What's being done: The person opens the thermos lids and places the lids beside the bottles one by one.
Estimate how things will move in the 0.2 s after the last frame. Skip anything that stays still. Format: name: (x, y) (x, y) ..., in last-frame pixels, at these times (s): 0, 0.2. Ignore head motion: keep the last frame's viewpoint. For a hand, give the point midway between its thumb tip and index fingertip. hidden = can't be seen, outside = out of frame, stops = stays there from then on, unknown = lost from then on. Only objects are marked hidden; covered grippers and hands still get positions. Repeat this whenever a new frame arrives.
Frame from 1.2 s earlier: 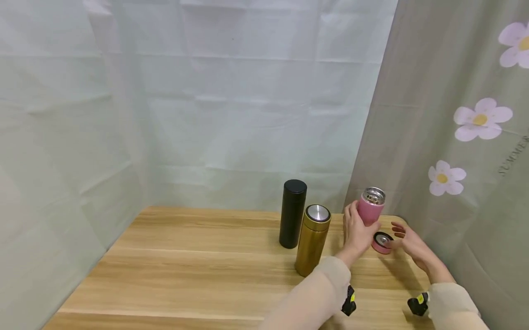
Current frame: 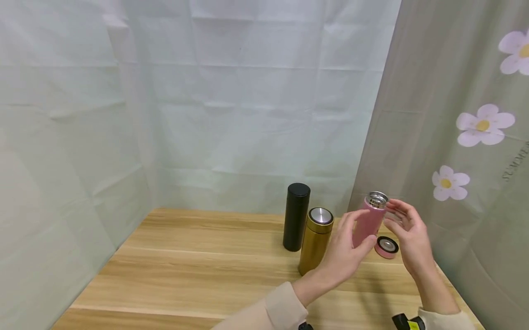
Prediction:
left hand: (365, 224) (353, 220)

